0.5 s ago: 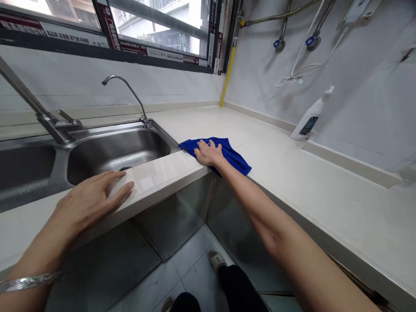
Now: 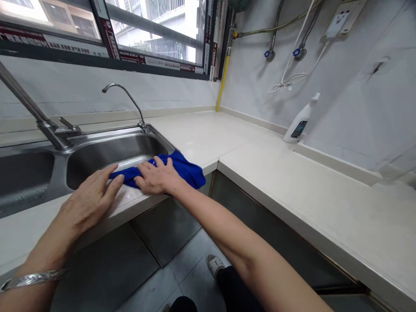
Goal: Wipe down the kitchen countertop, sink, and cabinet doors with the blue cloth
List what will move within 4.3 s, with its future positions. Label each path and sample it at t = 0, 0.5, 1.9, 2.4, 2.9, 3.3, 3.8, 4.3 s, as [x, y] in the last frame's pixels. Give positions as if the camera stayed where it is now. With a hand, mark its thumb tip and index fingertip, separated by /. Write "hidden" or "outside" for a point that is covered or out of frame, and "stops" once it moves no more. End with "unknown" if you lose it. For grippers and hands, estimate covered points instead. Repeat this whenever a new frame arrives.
blue cloth: [162, 172] [147, 183] [80, 205] outside outside outside [145, 183] [183, 163]
left hand: [121, 179]/[116, 168] [129, 186]/[132, 173] [121, 192]/[121, 179] outside outside [71, 242]/[61, 214] [179, 182]/[175, 166] [211, 165]/[205, 153]
right hand: [132, 180]/[136, 170] [187, 167]/[176, 157] [242, 188]/[236, 169] [243, 188]/[237, 169] [243, 188]/[235, 171] [243, 191]/[237, 172] [244, 188]/[238, 172] [244, 187]/[238, 169]

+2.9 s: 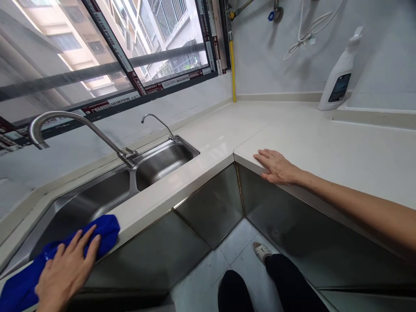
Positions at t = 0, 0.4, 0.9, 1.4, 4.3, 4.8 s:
blue cloth: [58, 258] [104, 235] [175, 181] [201, 161] hidden hidden
left hand: [97, 241]/[92, 228] [142, 219]/[136, 204] [200, 177]/[195, 164] [226, 157]/[220, 147] unknown

